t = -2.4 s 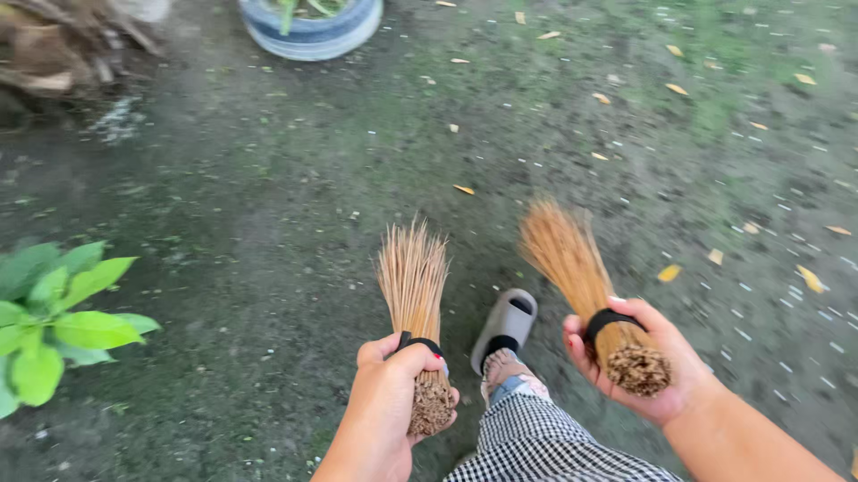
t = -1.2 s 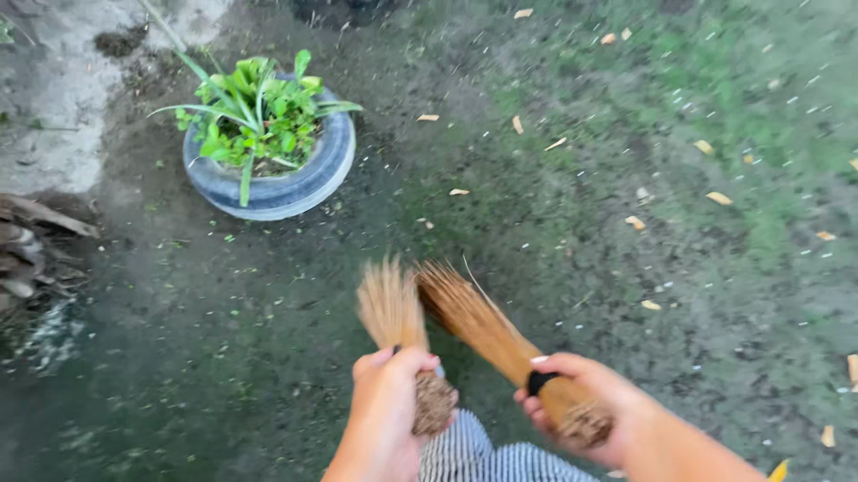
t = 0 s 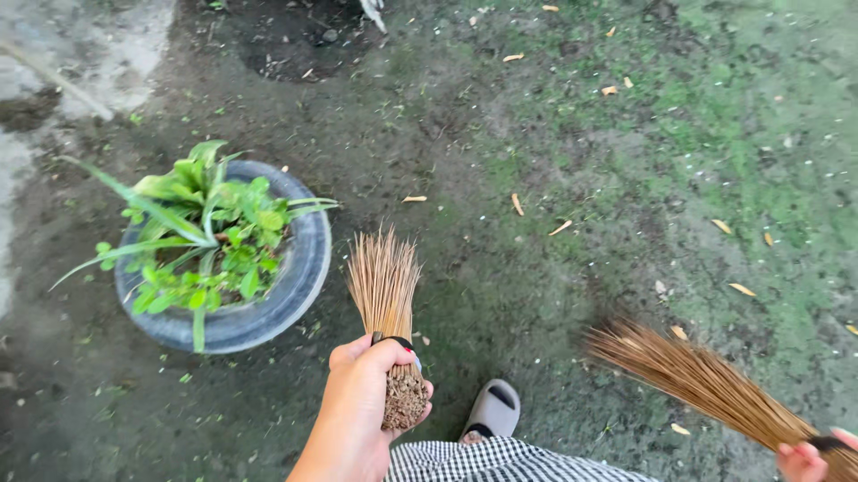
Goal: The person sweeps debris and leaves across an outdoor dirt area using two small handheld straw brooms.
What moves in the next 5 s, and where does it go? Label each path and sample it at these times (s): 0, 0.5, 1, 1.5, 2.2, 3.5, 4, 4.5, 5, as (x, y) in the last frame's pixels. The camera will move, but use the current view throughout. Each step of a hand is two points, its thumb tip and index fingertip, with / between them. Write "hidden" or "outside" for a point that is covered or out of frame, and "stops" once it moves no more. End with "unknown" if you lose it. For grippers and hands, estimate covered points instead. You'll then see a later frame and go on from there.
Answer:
pale straw broom with black and blue binding: (390, 328) (367, 230) (365, 128) (495, 89) (694, 161) outside outside outside outside
brown straw broom with black band: (717, 388) (477, 227) (563, 201) (713, 238) outside outside outside outside outside
left hand: (403, 350)/(391, 351) (390, 239)/(371, 237) (384, 137)/(363, 143) (504, 102)/(497, 106) (702, 179)/(693, 184) outside outside outside outside
right hand: (769, 399)/(726, 412) (489, 239)/(477, 261) (609, 212)/(572, 233) (705, 249)/(670, 258) outside outside outside/(618, 8) outside outside

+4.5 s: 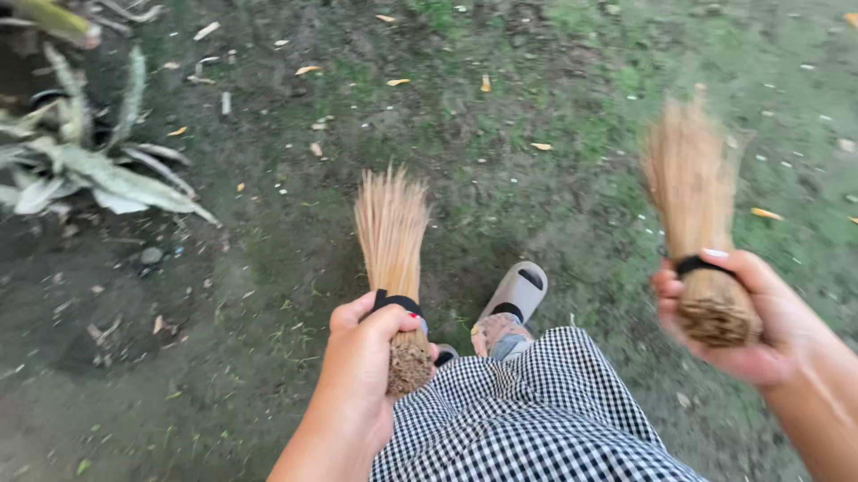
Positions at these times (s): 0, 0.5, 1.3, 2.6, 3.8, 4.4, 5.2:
pale straw broom with black and blue binding: (395, 281) (369, 204) outside outside outside outside outside
brown straw broom with black band: (700, 234) (426, 83) (836, 164) (659, 77) outside outside outside
left hand: (407, 311)/(382, 298) (415, 230)/(368, 237) outside outside outside outside outside
right hand: (705, 252)/(671, 261) (452, 81)/(446, 109) outside/(813, 195) (662, 90)/(636, 106) outside outside outside

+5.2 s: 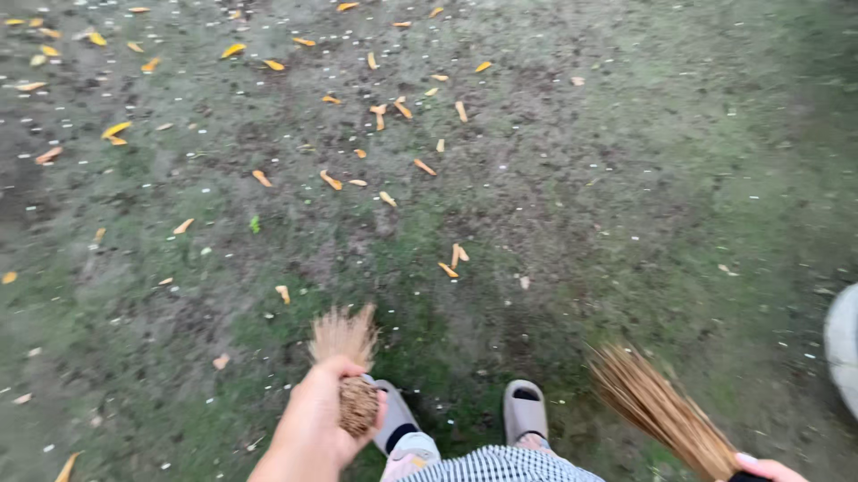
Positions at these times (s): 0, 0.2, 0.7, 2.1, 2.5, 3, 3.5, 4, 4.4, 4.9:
pale straw broom with black and blue binding: (349, 364) (339, 374) (330, 368) outside outside outside outside outside outside outside
brown straw broom with black band: (674, 418) (601, 382) (503, 230) (279, 369) (291, 186) (221, 291) (123, 234) outside outside outside
left hand: (355, 365)/(361, 373) (359, 378)/(353, 385) (324, 366)/(334, 374) outside outside outside outside outside outside outside
right hand: (717, 427)/(699, 433) (608, 347)/(598, 345) (549, 244)/(502, 283) (289, 330)/(321, 343) (301, 203)/(318, 212) (222, 247)/(256, 274) (119, 227)/(144, 244) outside outside outside

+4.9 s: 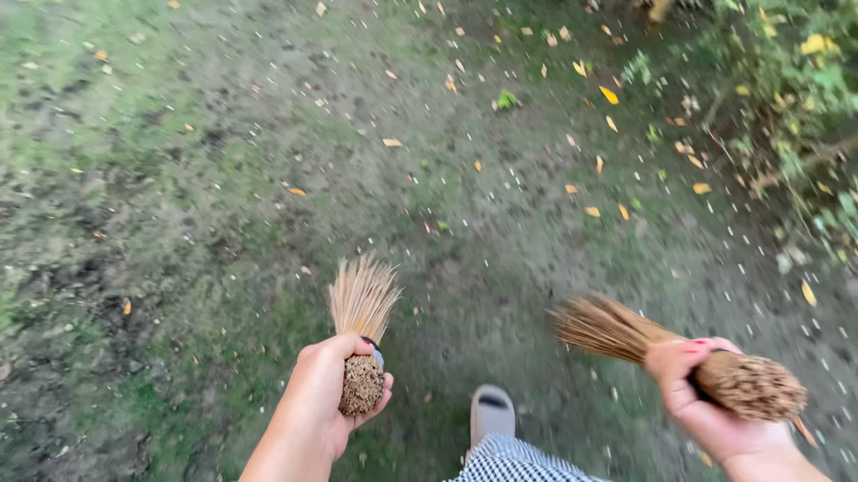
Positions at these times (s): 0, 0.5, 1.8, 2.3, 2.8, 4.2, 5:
pale straw broom with black and blue binding: (362, 333) (310, 99) outside outside outside outside outside
brown straw broom with black band: (674, 355) (434, 141) outside (502, 19) outside outside outside
left hand: (367, 344)/(372, 350) (326, 104)/(307, 113) outside outside outside outside outside
right hand: (712, 337)/(696, 339) (430, 147)/(429, 172) outside (517, 17)/(503, 37) outside outside outside

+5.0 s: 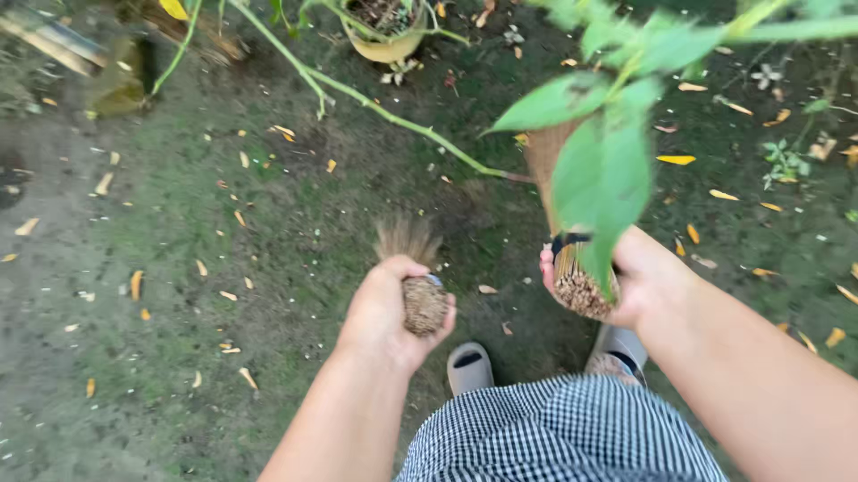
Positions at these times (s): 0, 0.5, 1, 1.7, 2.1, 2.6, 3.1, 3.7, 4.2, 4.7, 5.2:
pale straw broom with black and blue binding: (416, 274) (572, 199) (605, 171) (613, 153) (612, 169) (596, 209) (596, 199) (564, 227) (623, 210) (659, 219) outside
brown straw broom with black band: (570, 228) (852, 238) (613, 112) outside outside (683, 171) outside (607, 131) (849, 235) outside outside
left hand: (420, 266)/(418, 270) (566, 191)/(564, 196) (604, 147)/(600, 159) (604, 135)/(605, 147) (604, 148)/(608, 159) (602, 202)/(601, 210) (597, 189)/(594, 201) (582, 229)/(574, 240) (631, 208)/(630, 218) (679, 217)/(664, 224) outside
right hand: (572, 219)/(556, 234) outside/(832, 273) (636, 117)/(629, 136) outside outside (691, 189)/(666, 208) outside (639, 132)/(610, 154) outside/(802, 256) outside outside

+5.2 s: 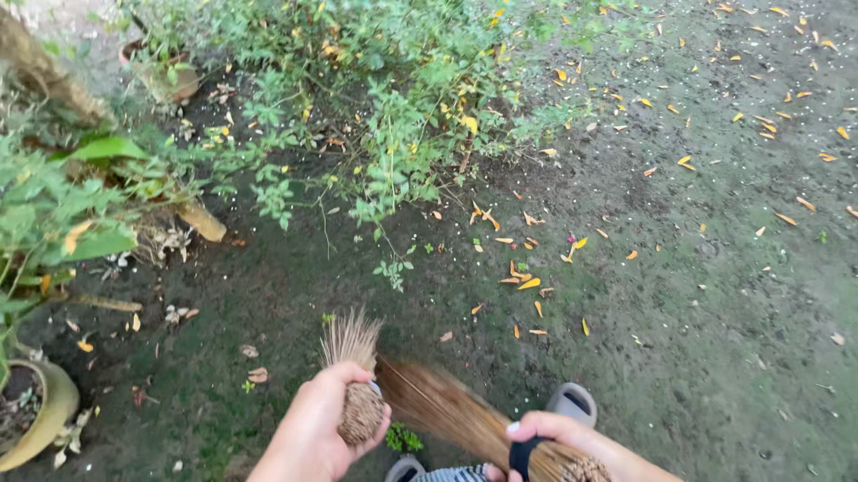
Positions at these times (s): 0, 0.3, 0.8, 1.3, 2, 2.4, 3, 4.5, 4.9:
pale straw broom with black and blue binding: (355, 376) (425, 368) (521, 285) (534, 264) (522, 231) (507, 192) (502, 219) (537, 178) (548, 163)
brown straw broom with black band: (476, 426) (628, 312) (723, 339) (761, 270) (725, 219) (709, 162) (531, 155) (609, 182) (696, 122)
left hand: (364, 373)/(366, 377) (433, 369)/(436, 379) (521, 272)/(521, 280) (524, 241)/(527, 251) (521, 221)/(521, 231) (499, 177)/(506, 189) (505, 214)/(511, 221) (545, 167)/(542, 177) (547, 159)/(548, 167)
right hand: (546, 456)/(511, 436) (666, 297)/(650, 323) (767, 330)/(768, 364) (796, 286)/(760, 311) (755, 178)/(729, 190) (719, 161)/(692, 186) (547, 143)/(546, 165) (674, 175)/(654, 186) (700, 143)/(694, 164)

